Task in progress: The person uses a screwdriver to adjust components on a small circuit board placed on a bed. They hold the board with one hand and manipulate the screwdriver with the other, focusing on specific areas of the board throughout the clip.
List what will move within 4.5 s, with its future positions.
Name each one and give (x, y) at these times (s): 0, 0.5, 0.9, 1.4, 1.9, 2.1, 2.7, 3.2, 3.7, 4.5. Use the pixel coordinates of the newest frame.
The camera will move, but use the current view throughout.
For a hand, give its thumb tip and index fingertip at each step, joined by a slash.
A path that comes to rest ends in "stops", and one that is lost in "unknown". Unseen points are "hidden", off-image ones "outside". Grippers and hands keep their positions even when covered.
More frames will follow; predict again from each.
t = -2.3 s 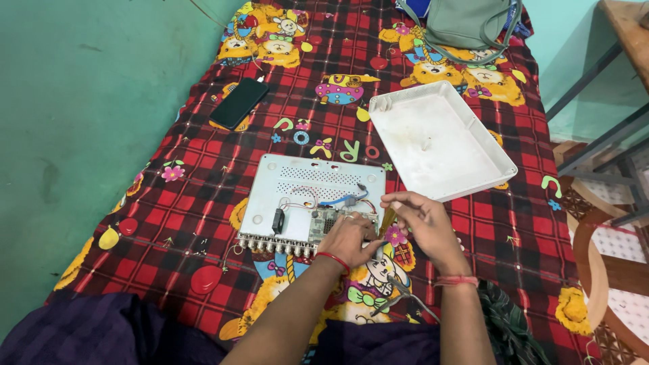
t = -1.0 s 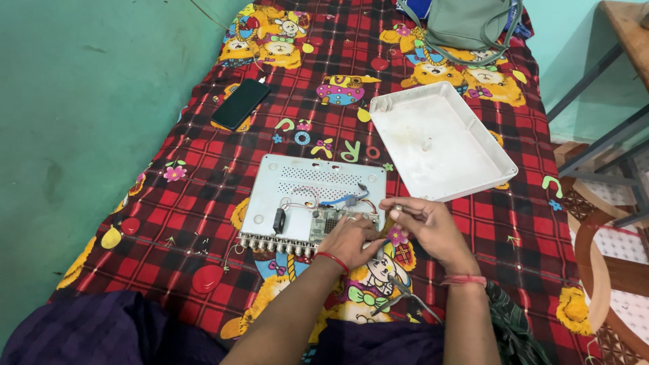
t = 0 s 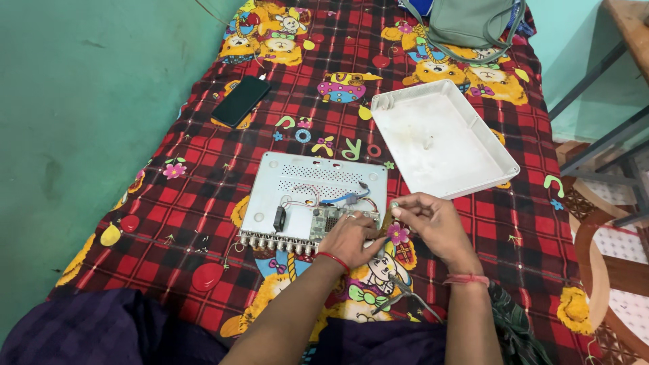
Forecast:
left hand: (382, 242)/(381, 238) (382, 243)/(380, 239) (381, 244)/(378, 242) (381, 243)/(378, 241) (392, 241)/(382, 230) (395, 239)/(383, 231) (389, 237)/(382, 229) stops

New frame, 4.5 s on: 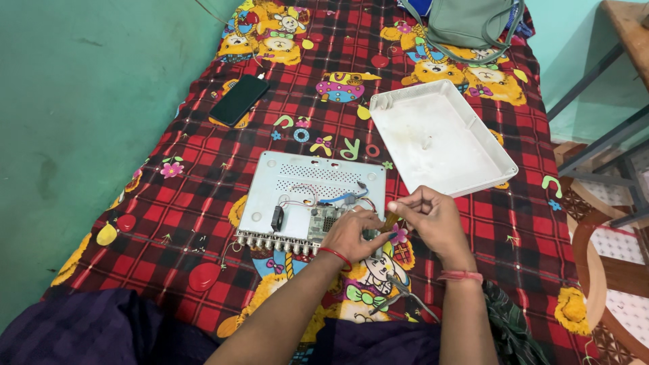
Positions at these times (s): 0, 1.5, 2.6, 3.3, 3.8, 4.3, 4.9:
right hand: (393, 208)/(399, 209) (395, 205)/(399, 203) (393, 206)/(392, 201) (400, 199)/(388, 194) (397, 203)/(389, 198) (394, 204)/(391, 198) (399, 203)/(397, 201)

